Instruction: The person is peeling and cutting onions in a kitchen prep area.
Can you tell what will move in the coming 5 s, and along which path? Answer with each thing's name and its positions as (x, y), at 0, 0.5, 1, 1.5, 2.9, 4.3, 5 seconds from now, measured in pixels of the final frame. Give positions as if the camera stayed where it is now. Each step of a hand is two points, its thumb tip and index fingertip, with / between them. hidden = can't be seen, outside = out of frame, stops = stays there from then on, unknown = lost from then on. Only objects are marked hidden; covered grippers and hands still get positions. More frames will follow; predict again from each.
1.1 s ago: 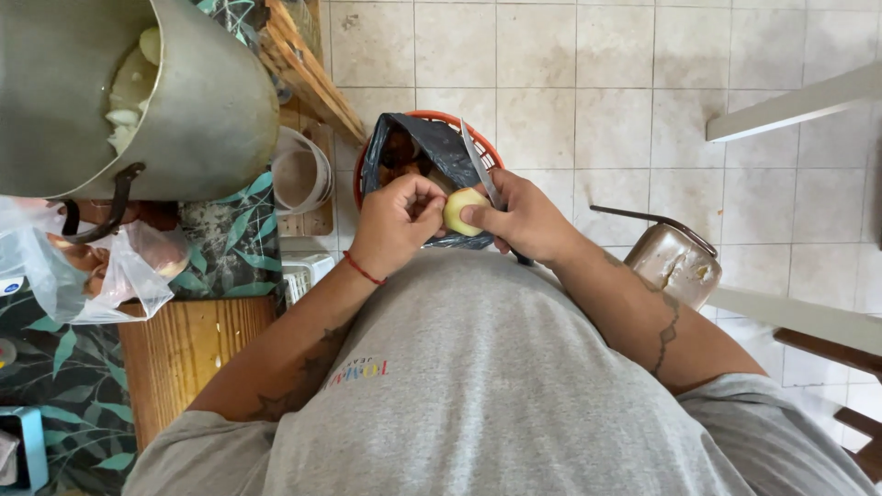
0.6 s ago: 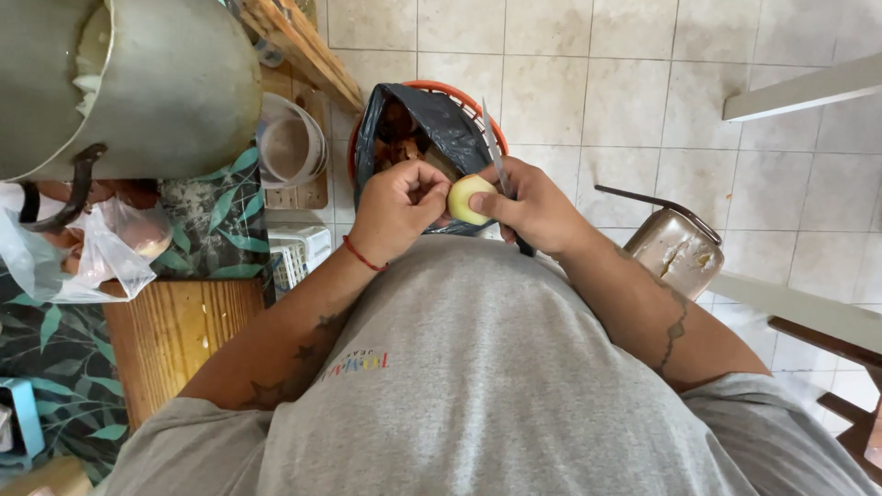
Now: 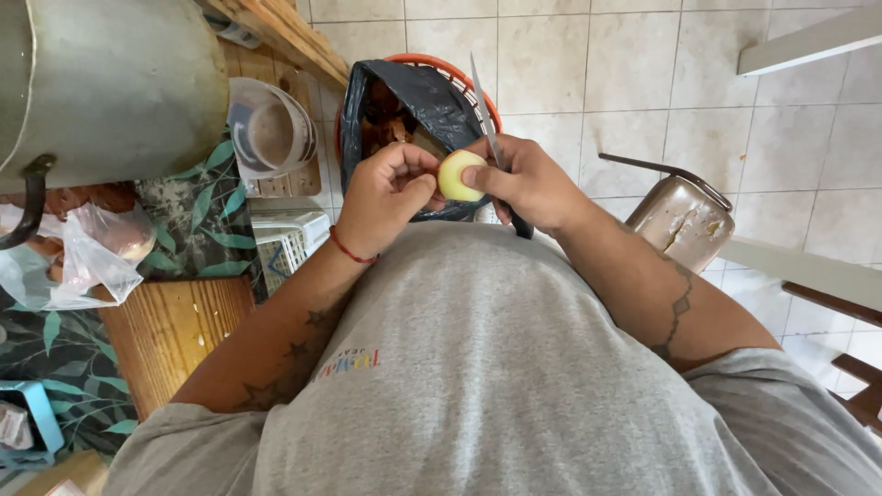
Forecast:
peeled onion: (460, 176) (460, 200) (504, 180) (503, 177) (489, 204) (489, 143) (471, 141)
black-handled kitchen knife: (495, 146) (474, 170) (540, 158) (564, 144) (532, 188) (542, 120) (528, 120)
left hand: (437, 179)/(440, 164) (438, 166)/(441, 168) (416, 172)/(416, 168) (479, 187)/(477, 154) (469, 192)/(471, 188) (474, 181)/(467, 152) (452, 171)/(453, 166)
right hand: (463, 174)/(461, 164) (470, 209)/(468, 197) (508, 185)/(501, 160) (520, 177)/(498, 149) (494, 204)/(482, 178) (519, 130)/(495, 153) (495, 125)/(495, 164)

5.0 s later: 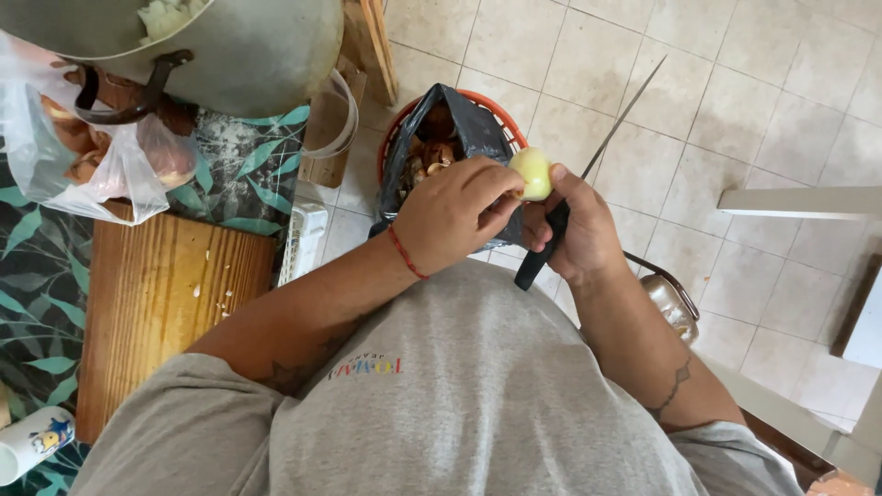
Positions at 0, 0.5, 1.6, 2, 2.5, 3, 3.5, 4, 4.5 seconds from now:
peeled onion: (531, 174) (529, 175) (535, 174) (534, 178) (528, 178) (549, 180) (550, 183) (537, 194) (526, 206)
black-handled kitchen knife: (586, 174) (582, 177) (590, 177) (590, 179) (584, 179) (603, 186) (606, 189) (596, 188) (583, 191)
left hand: (512, 191)/(519, 187) (513, 193)/(514, 185) (511, 203)/(508, 203) (512, 201)/(509, 199) (510, 201)/(505, 200) (449, 197)/(455, 192) (441, 197)/(445, 188) (486, 191)/(497, 177) (517, 208)/(512, 200)
right hand: (558, 167)/(542, 201) (551, 177)/(531, 187) (560, 178)/(541, 187) (557, 181)/(541, 190) (548, 182)/(531, 178) (570, 182)/(556, 181) (568, 181)/(552, 176) (560, 189)/(539, 181) (544, 208)/(519, 189)

